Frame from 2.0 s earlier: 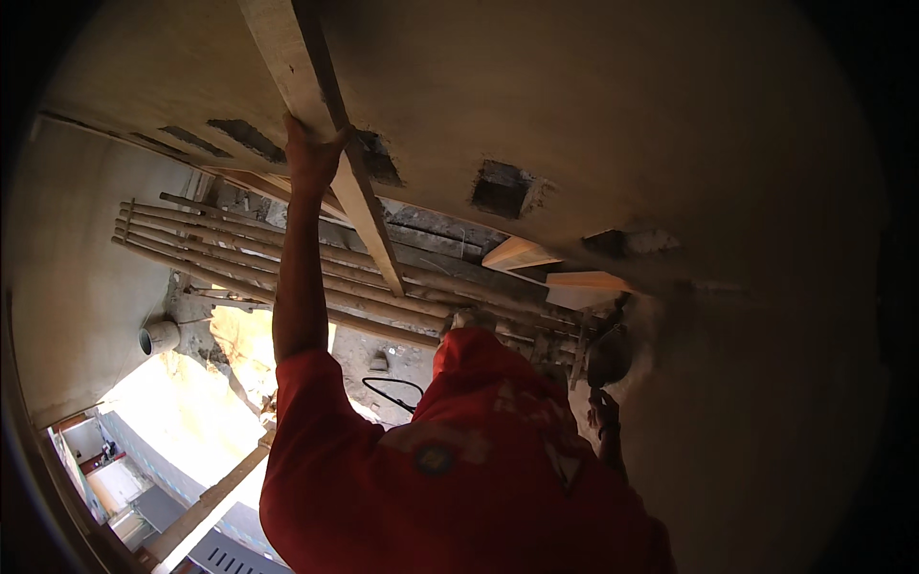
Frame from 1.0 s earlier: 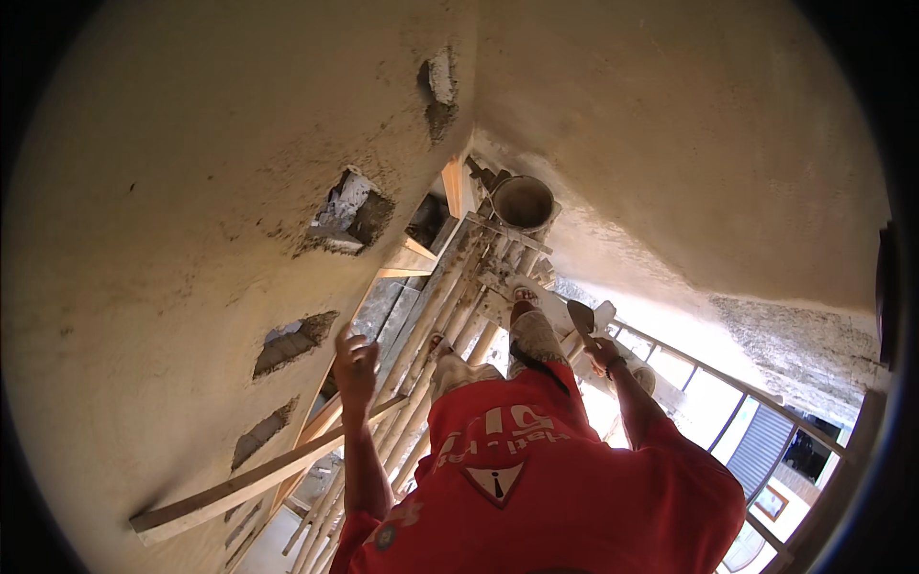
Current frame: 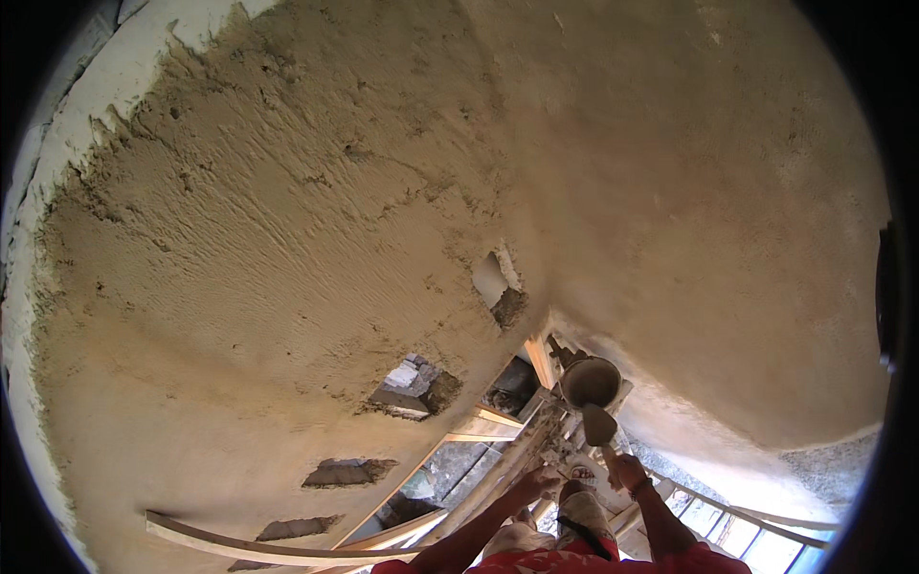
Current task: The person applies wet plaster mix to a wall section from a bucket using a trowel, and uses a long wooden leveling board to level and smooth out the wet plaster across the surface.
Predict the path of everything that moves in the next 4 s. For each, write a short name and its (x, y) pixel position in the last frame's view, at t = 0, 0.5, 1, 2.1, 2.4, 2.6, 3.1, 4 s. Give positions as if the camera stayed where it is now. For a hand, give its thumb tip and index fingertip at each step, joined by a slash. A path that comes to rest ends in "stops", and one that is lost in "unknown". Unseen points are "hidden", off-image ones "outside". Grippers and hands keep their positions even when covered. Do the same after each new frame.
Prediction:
wooden-handled trowel: (600, 429) (516, 428) (540, 401) (563, 368) (550, 379) (552, 390) (559, 394) (562, 400)
small pale bucket: (678, 555) (678, 555) (679, 555) (718, 513) (675, 455) (630, 433) (605, 425) (596, 426)
left hand: (558, 478)/(554, 470) (541, 452)/(544, 457) (562, 412)/(559, 417) (580, 393)/(576, 389) (567, 407)/(566, 402) (568, 417)/(566, 414) (574, 423)/(572, 419) (578, 426)/(576, 421)
right hand: (608, 462)/(610, 470) (576, 470)/(579, 467) outside (731, 529)/(744, 524) (702, 461)/(711, 447) (665, 423)/(662, 407) (636, 403)/(636, 395) (628, 400)/(629, 396)

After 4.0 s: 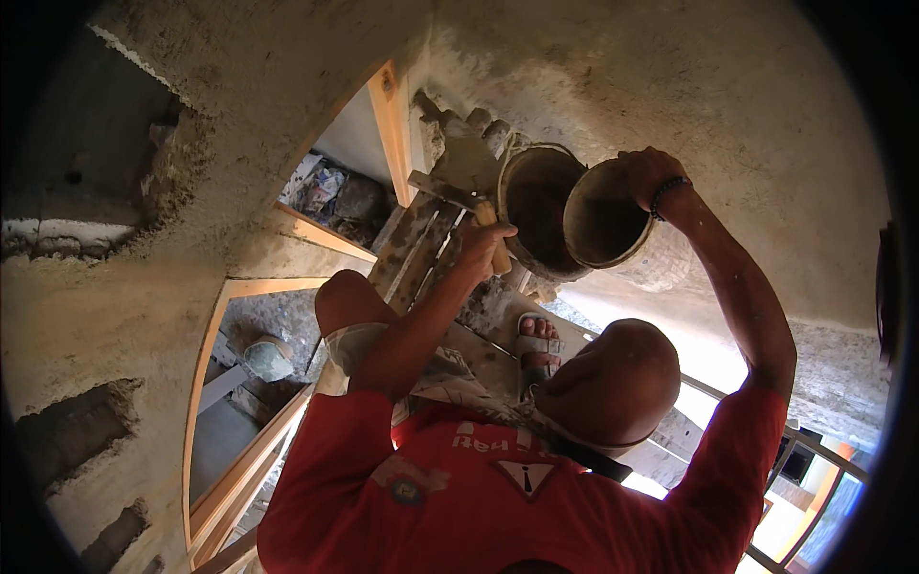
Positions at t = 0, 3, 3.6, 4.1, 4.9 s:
wooden-handled trowel: (471, 174) (410, 177) (443, 188) (546, 144) (525, 215)
large plaster bucket with rope handle: (549, 211) (549, 211) (549, 211) (529, 185) (518, 193)
small pale bucket: (609, 214) (715, 449) hidden hidden hidden
left hand: (513, 229)/(504, 220) (467, 220)/(438, 204) (444, 202)/(474, 198) (487, 217)/(462, 204) (497, 238)/(492, 228)
right hand: (635, 172)/(631, 166) (565, 279)/(564, 244) (473, 218)/(480, 221) (594, 228)/(577, 206) (566, 210)/(567, 209)

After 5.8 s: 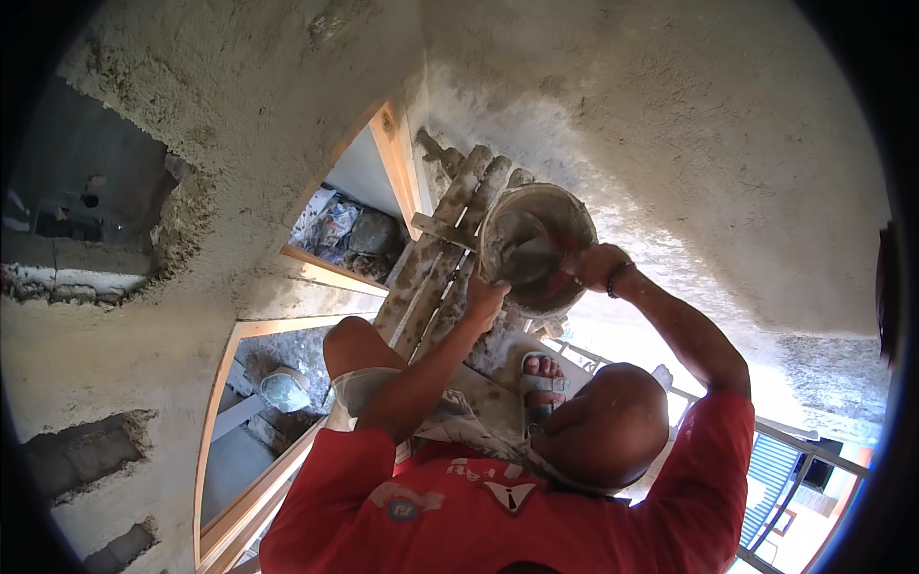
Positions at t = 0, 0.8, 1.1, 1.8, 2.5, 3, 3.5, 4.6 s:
large plaster bucket with rope handle: (537, 250) (547, 242) (552, 252) (540, 237) (553, 243) (555, 243) (546, 237) (565, 251)
right hand: (582, 271)/(581, 269) (577, 282)/(581, 279) (573, 250)/(579, 250) (572, 275)/(574, 271) (555, 283)/(559, 281) (577, 282)/(578, 284) (583, 290)/(581, 280) (555, 286)/(549, 278)

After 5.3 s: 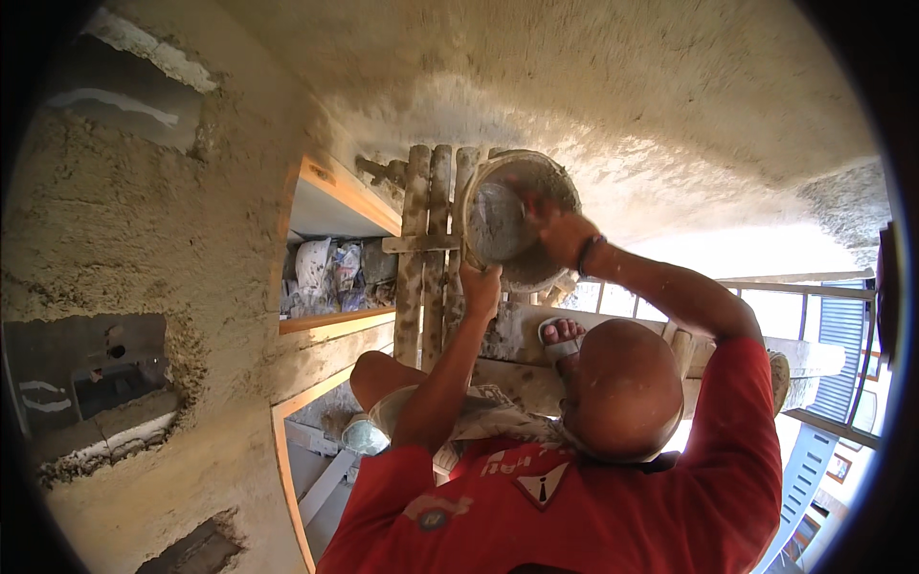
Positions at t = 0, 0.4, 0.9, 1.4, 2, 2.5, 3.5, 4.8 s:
wooden-handled trowel: (523, 204) (525, 202) (541, 203) (576, 195) (536, 215) (522, 189) hidden hidden
large plaster bucket with rope handle: (521, 221) (522, 220) (527, 220) (522, 220) (526, 224) (503, 202) hidden hidden
left hand: (495, 263)/(487, 252) (500, 264)/(482, 240) (505, 264)/(482, 238) (506, 270)/(482, 243) (499, 268)/(478, 241) (478, 256)/(454, 234) (48, 185)/(66, 153) unknown
right hand: (552, 241)/(538, 225) (556, 221)/(556, 215) (587, 222)/(581, 214) (616, 234)/(609, 223) (571, 231)/(567, 224) (554, 227)/(543, 200) unknown

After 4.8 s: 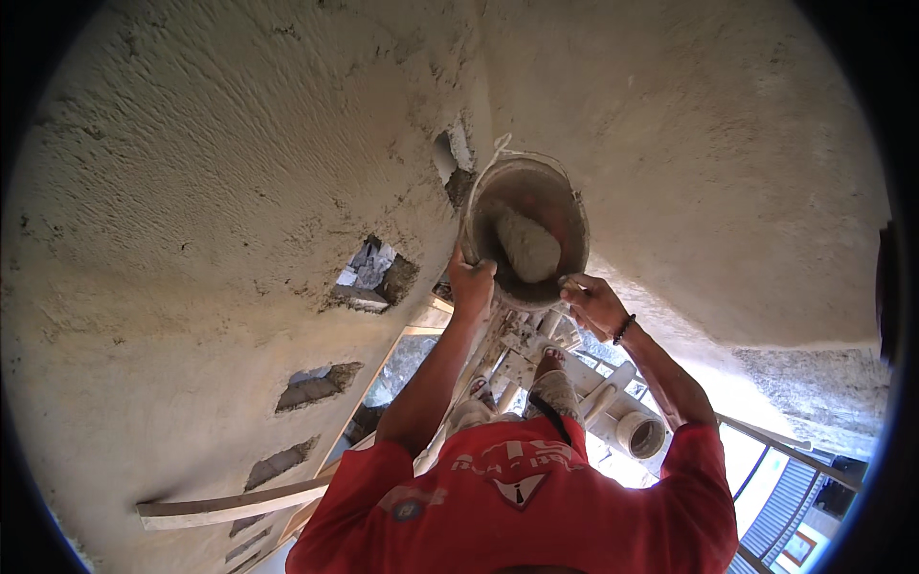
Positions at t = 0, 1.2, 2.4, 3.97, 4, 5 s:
wooden-handled trowel: (531, 248) (780, 168) (523, 260) (732, 212) (745, 219) (558, 264)
large plaster bucket with rope handle: (526, 232) (451, 264) (524, 260) (467, 262) (464, 266) (504, 275)
left hand: (491, 265)/(478, 229) (427, 306)/(408, 278) (486, 287)/(462, 244) (440, 301)/(423, 269) (437, 304)/(420, 272) (470, 302)/(454, 272)
right hand: (564, 294)/(559, 290) (690, 129)/(724, 139) (566, 264)/(571, 272) (694, 228)/(689, 215) (701, 225)/(701, 211) (569, 285)/(567, 269)

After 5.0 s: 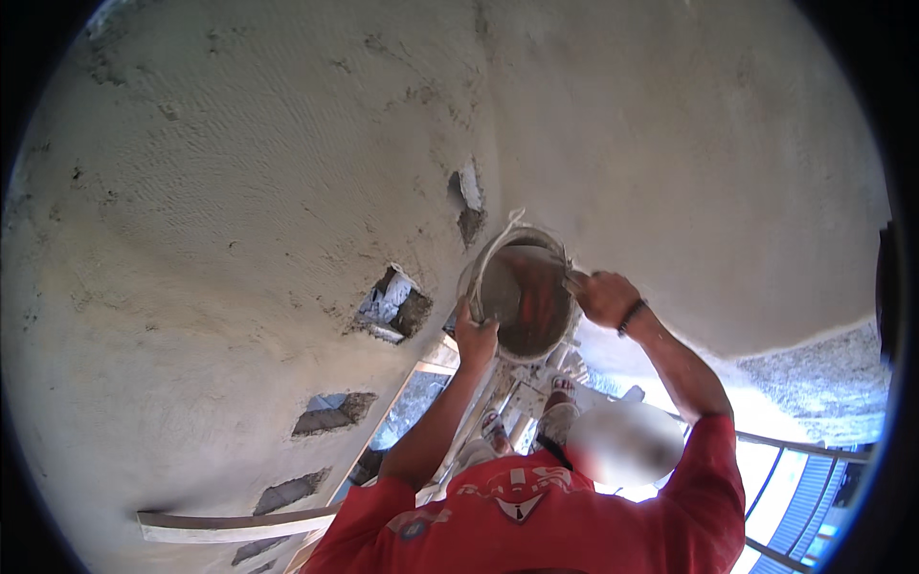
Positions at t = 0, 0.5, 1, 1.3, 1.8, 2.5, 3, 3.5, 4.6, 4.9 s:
wooden-handled trowel: (570, 278) (553, 275) (554, 272) (550, 296) (527, 270) (682, 194) (538, 188) (560, 259) (541, 301) (547, 290)
large plaster bucket with rope handle: (521, 294) (535, 284) (549, 279) (551, 280) (533, 261) (498, 278) (482, 305) (528, 267) (527, 270) (534, 273)
left hand: (491, 320)/(476, 293) (495, 311)/(489, 284) (513, 303)/(501, 267) (518, 302)/(507, 265) (502, 290)/(491, 260) (475, 313)/(460, 292) (463, 339)/(447, 317) (501, 298)/(490, 271) (488, 296)/(481, 265) (493, 295)/(488, 261)
right hand: (581, 296)/(578, 283) (577, 295)/(564, 279) (579, 286)/(570, 279) (585, 297)/(580, 302) (569, 305)/(555, 301) (638, 214)/(650, 205) (541, 238)/(549, 216) (575, 278)/(569, 266) (585, 302)/(568, 285) (576, 306)/(559, 295)

